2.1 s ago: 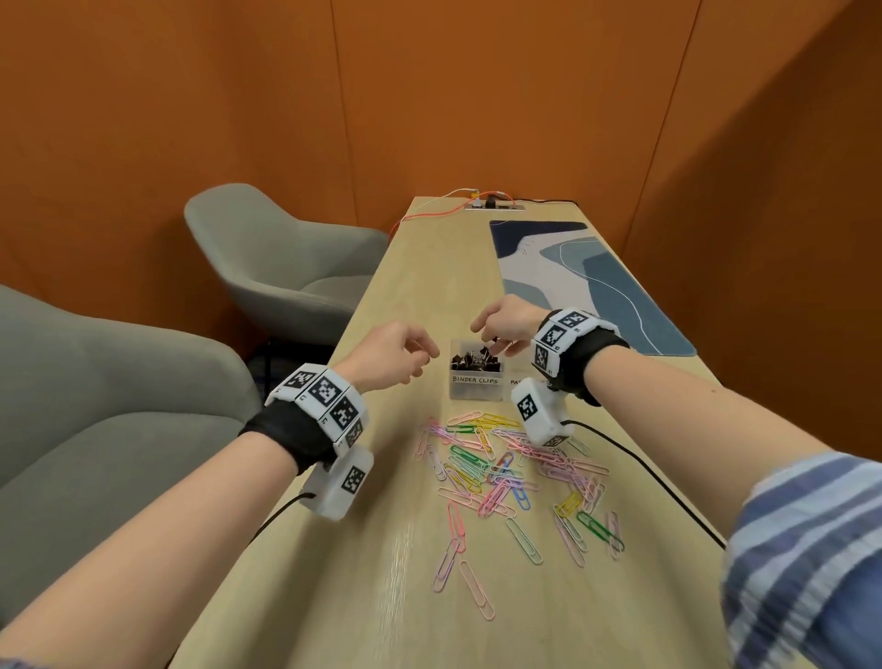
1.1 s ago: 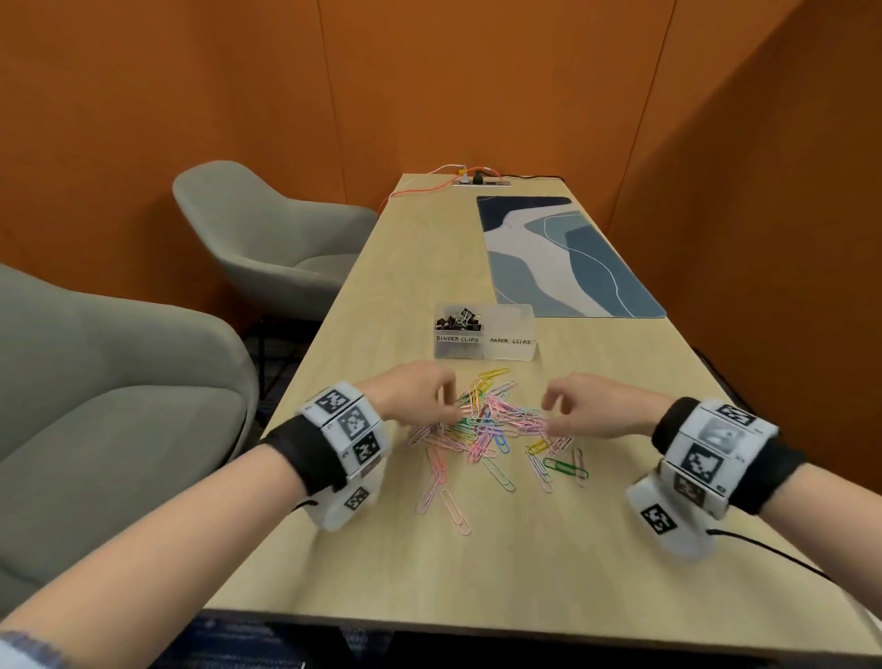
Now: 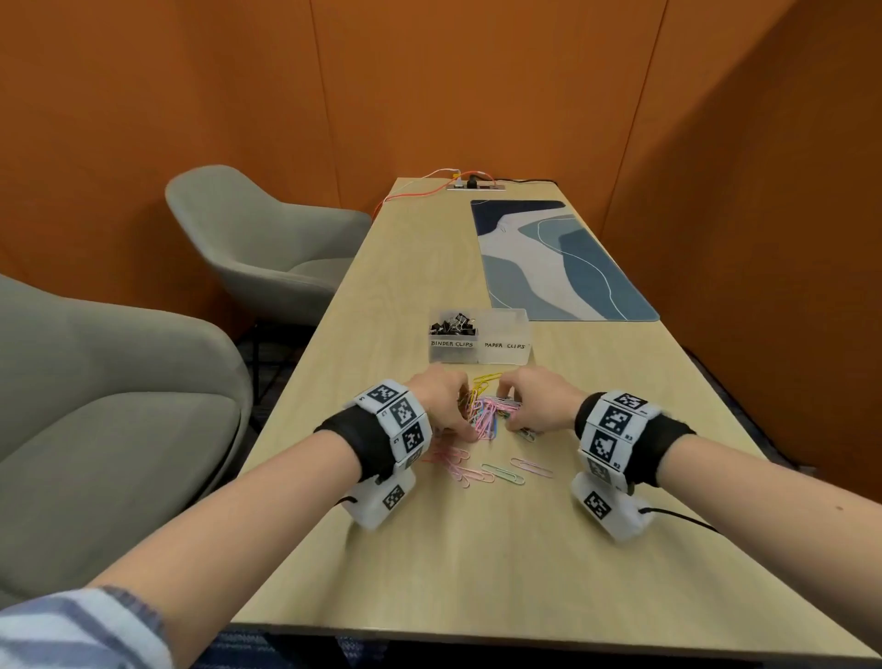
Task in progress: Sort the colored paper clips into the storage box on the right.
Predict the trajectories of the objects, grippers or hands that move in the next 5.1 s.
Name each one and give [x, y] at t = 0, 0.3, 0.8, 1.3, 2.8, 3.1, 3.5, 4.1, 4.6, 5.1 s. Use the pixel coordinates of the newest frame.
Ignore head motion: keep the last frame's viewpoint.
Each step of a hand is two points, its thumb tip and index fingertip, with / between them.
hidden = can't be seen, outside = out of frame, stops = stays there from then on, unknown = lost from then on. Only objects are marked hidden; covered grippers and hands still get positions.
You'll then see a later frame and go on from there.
pile of colored paper clips: [487, 414] [487, 404] [483, 426] [483, 426] [479, 429] [507, 436] [516, 440] [516, 440] [516, 440] [496, 435]
bunch of pink paper clips: hidden hidden [509, 309] [502, 334] hidden hidden hidden hidden hidden hidden
small bunch of mixed-color paper clips: hidden hidden [464, 367] [473, 322] [501, 331] [501, 331] hidden hidden hidden hidden
left hand: [478, 436]/[464, 391] [463, 405]/[460, 392] [461, 368]/[459, 355] [476, 317]/[476, 308] [465, 477]/[449, 405] [476, 440]/[473, 405] [469, 422]/[472, 409] [477, 361]/[479, 353] [502, 324]/[498, 317] [491, 325]/[492, 331]
right hand: [509, 421]/[502, 395] [511, 403]/[513, 398] [507, 313]/[506, 305] [511, 314]/[506, 317] [493, 427]/[477, 411] [507, 402]/[500, 396] [512, 339]/[510, 331] [530, 319]/[521, 322] [534, 447]/[555, 433] [495, 477]/[507, 435]

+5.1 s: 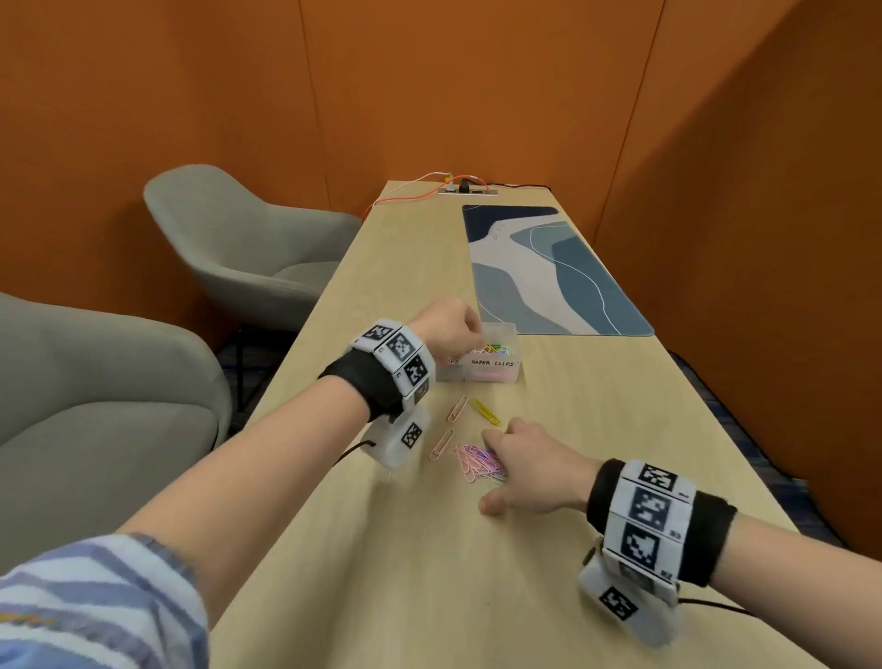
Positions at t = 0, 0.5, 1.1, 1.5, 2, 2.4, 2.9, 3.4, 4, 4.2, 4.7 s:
pile of colored paper clips: [481, 462] [470, 448] [473, 446] [467, 438] [474, 454] [474, 454] [474, 454] [474, 454] [482, 463] [512, 436] [568, 440]
left hand: [477, 342]/[479, 348] [456, 429]/[480, 407] [450, 460]/[454, 442] [452, 448]/[452, 431] [477, 354]/[479, 344] [480, 333]/[481, 329] [448, 395]/[444, 395] [416, 444]/[441, 427] [421, 450]/[437, 432] [425, 441]/[443, 434] [499, 490]/[507, 449]
right hand: [479, 509]/[493, 461] [508, 436]/[483, 425] [504, 336]/[497, 316] [516, 324]/[495, 325] [533, 505]/[529, 465] [532, 462]/[534, 463] [532, 408]/[530, 412] [473, 397]/[472, 389] [485, 452]/[482, 450] [518, 437]/[515, 434] [568, 446]/[555, 428]

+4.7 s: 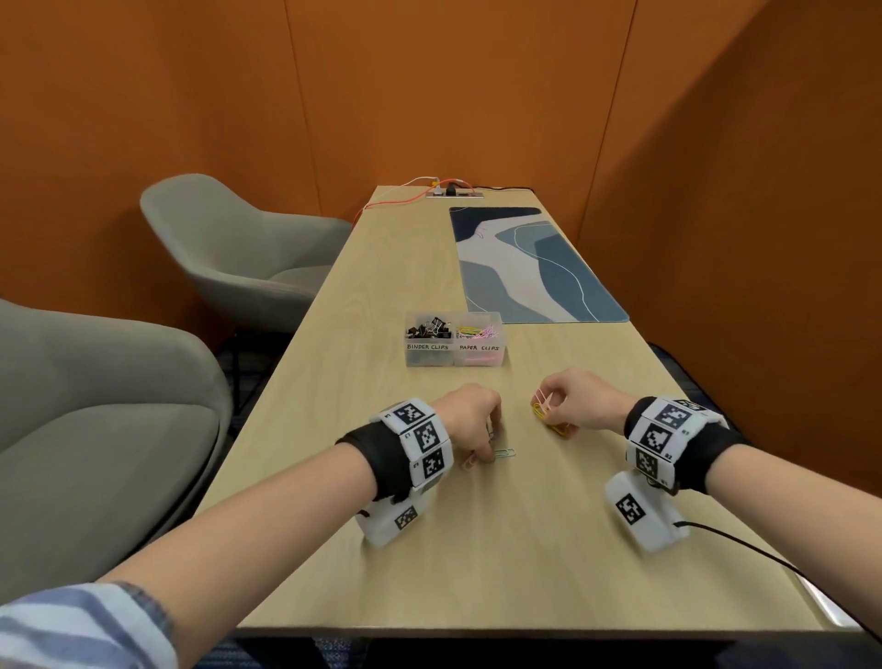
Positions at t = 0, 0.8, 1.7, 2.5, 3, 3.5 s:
pile of colored paper clips: [549, 414] [538, 417] [485, 327] [476, 336] stops
left hand: [487, 459]/[494, 424] [448, 420]/[472, 425] [416, 391]/[433, 383] [475, 304]/[479, 294] [420, 298]/[432, 295] [406, 333]/[414, 333]
right hand: [549, 418]/[537, 404] [540, 419]/[530, 410] [495, 329]/[491, 315] [439, 442]/[443, 440] [455, 442]/[447, 437] [491, 320]/[477, 316]

